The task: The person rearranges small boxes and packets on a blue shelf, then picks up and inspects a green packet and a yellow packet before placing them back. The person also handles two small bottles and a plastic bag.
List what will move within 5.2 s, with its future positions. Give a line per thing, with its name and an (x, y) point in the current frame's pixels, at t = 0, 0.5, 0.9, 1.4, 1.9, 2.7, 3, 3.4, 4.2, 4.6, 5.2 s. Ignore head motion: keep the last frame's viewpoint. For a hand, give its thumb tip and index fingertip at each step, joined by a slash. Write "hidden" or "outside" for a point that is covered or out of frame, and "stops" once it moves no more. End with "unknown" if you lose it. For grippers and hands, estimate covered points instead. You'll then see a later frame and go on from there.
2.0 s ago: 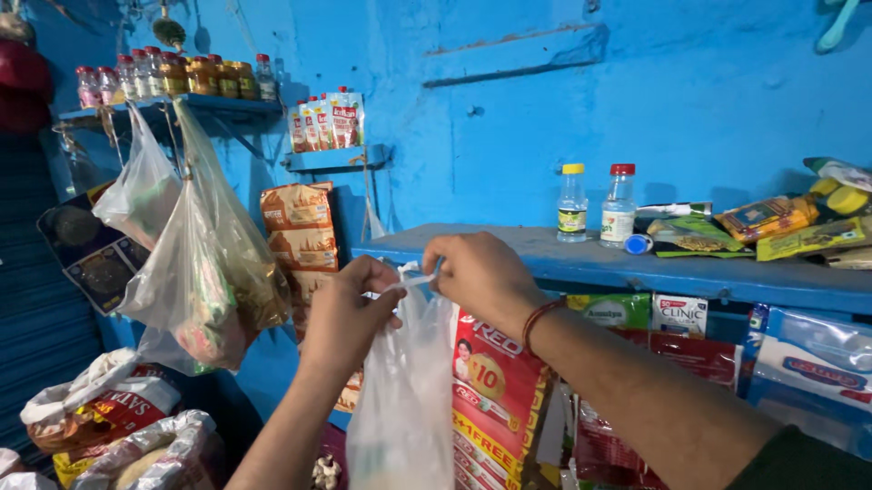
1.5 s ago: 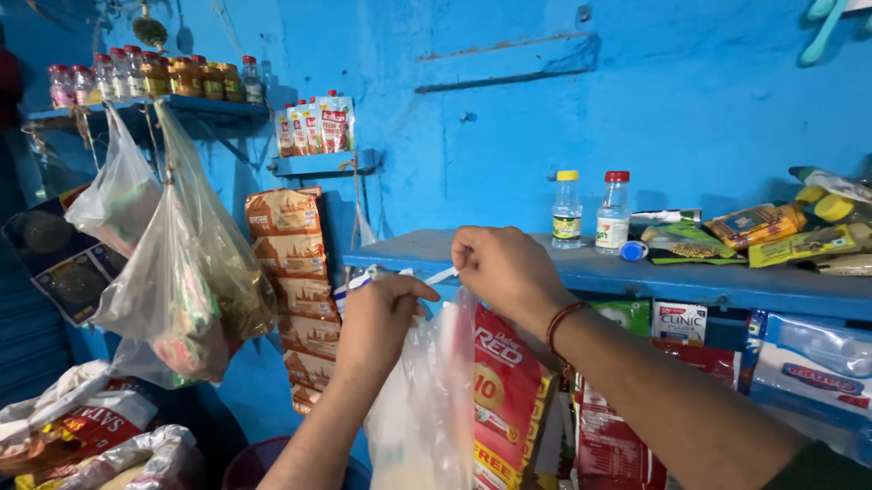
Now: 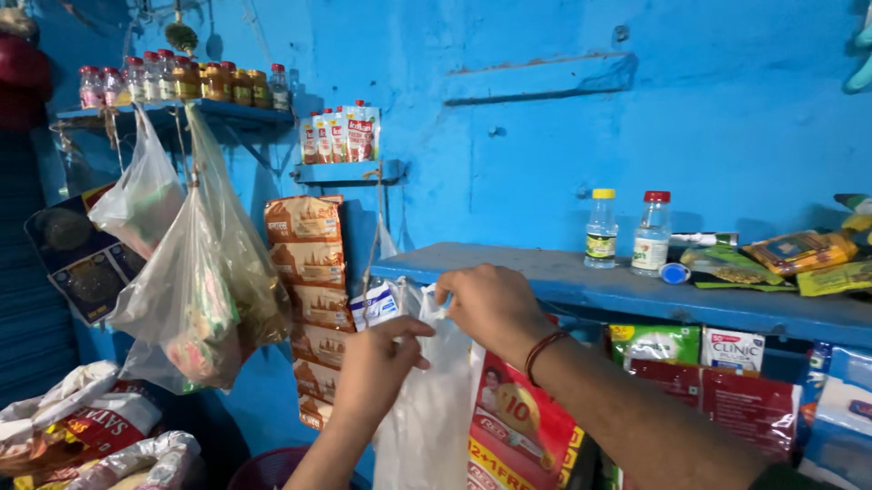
white translucent plastic bag: (425, 406) (443, 409) (432, 394) (412, 381) (419, 385) (413, 346) stops
small clear bottle with yellow cap: (601, 230) (601, 230) (601, 230) (601, 230) (601, 230) (601, 230) (601, 230) (598, 238) (507, 219) (464, 208) (450, 217)
small clear bottle with red cap: (651, 234) (651, 234) (651, 234) (651, 234) (651, 234) (651, 234) (651, 234) (634, 260) (619, 245) (510, 224) (503, 223)
left hand: (411, 343)/(427, 333) (439, 346)/(457, 314) (407, 323)/(420, 302) (378, 296)/(385, 278) (396, 331)/(400, 322) (475, 234)/(479, 206) (523, 228)/(519, 204) (602, 243)/(590, 204) (512, 226)/(512, 211) (473, 221)/(469, 202) (454, 227)/(451, 210)
right hand: (452, 305)/(444, 299) (467, 297)/(464, 290) (450, 284)/(449, 280) (410, 279)/(416, 276) (409, 289)/(415, 277) (489, 216)/(484, 198) (559, 195)/(555, 173) (603, 164)/(609, 165) (621, 200)/(623, 181) (497, 201)/(506, 199) (498, 204)/(494, 192)

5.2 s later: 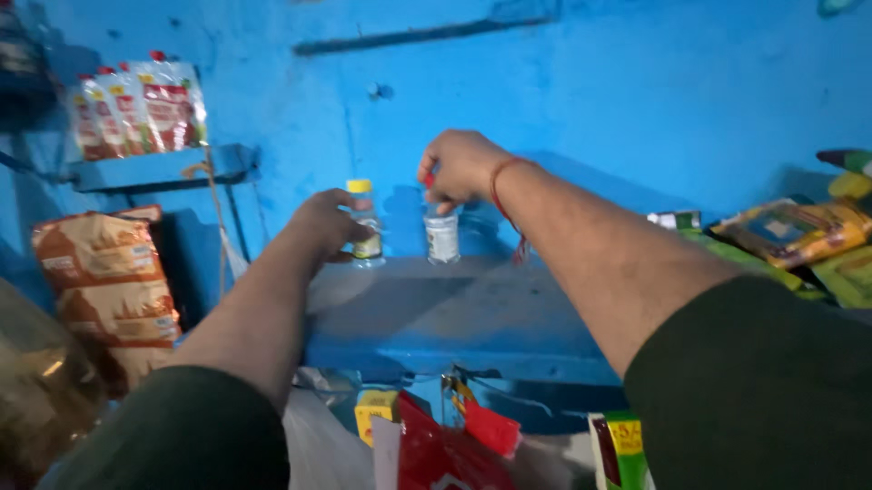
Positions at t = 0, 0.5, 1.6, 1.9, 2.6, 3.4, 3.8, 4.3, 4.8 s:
small clear bottle with yellow cap: (364, 225) (351, 231) (376, 235) (379, 233) (384, 230) (381, 230) (377, 226) (370, 225) (379, 229)
small clear bottle with red cap: (440, 223) (412, 228) (407, 238) (411, 235) (416, 231) (414, 232) (412, 228) (400, 232) (409, 238)
left hand: (371, 234)/(365, 209) (366, 242)/(363, 219) (384, 259)/(370, 236) (380, 261)/(373, 236) (389, 256)/(377, 232) (388, 255)/(376, 228) (389, 251)/(372, 227) (375, 254)/(364, 228) (376, 261)/(366, 230)
right hand: (429, 198)/(421, 182) (403, 202)/(399, 185) (394, 224)/(403, 196) (400, 217)/(404, 205) (410, 206)/(412, 196) (412, 215)/(419, 187) (410, 211)/(415, 188) (401, 198)/(400, 195) (412, 202)/(404, 196)

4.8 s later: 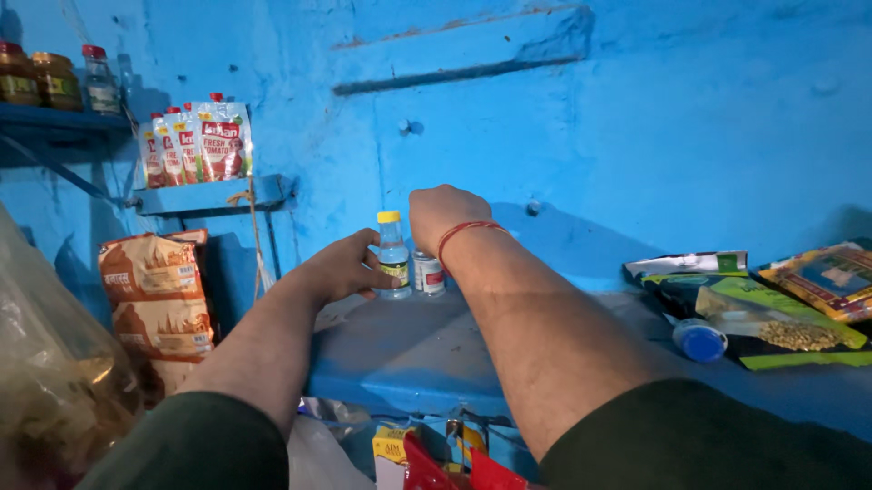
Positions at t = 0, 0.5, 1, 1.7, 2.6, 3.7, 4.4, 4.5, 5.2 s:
small clear bottle with yellow cap: (392, 256) (393, 253) (392, 251) (399, 250) (401, 249) (374, 244) stops
small clear bottle with red cap: (429, 264) (428, 258) (431, 255) (432, 255) (433, 251) (394, 247) (392, 242) (397, 243) (400, 239)
left hand: (396, 285)/(389, 254) (392, 284)/(385, 245) (403, 282)/(381, 239) (405, 279)/(388, 247) (401, 277)/(392, 250) (374, 259)/(352, 232) (369, 271)/(355, 260) (362, 271)/(356, 264) (353, 260)/(351, 244)
right hand: (432, 227)/(425, 221) (432, 224)/(419, 212) (412, 221)/(419, 209) (411, 222)/(422, 221) (415, 236)/(431, 229) (387, 221)/(404, 199) (404, 267)/(397, 279) (416, 260)/(405, 271) (420, 266)/(421, 269)

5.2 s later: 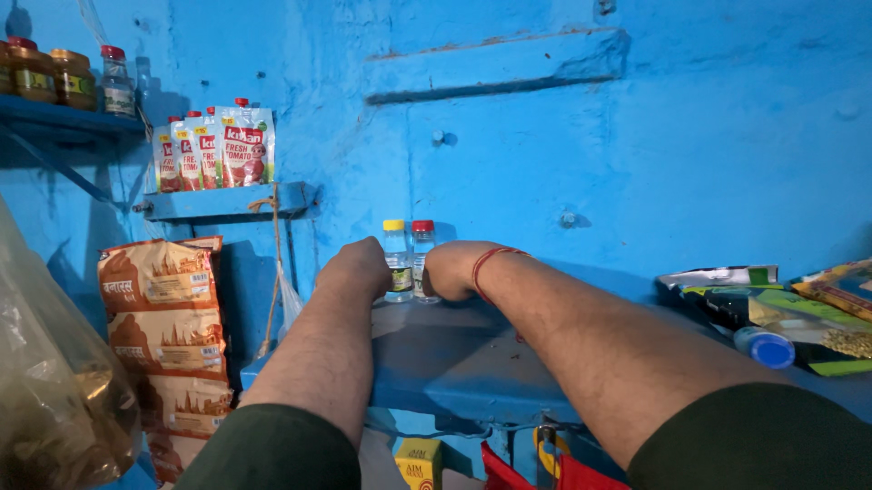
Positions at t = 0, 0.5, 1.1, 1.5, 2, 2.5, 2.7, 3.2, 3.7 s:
left hand: (378, 280)/(375, 263) (379, 293)/(378, 284) (388, 290)/(371, 273) (377, 244)/(357, 224) (602, 251)/(592, 224) outside outside outside outside
right hand: (446, 288)/(446, 292) (446, 291)/(449, 292) (444, 297)/(437, 293) (437, 232)/(443, 236) (611, 218)/(613, 206) outside outside outside outside

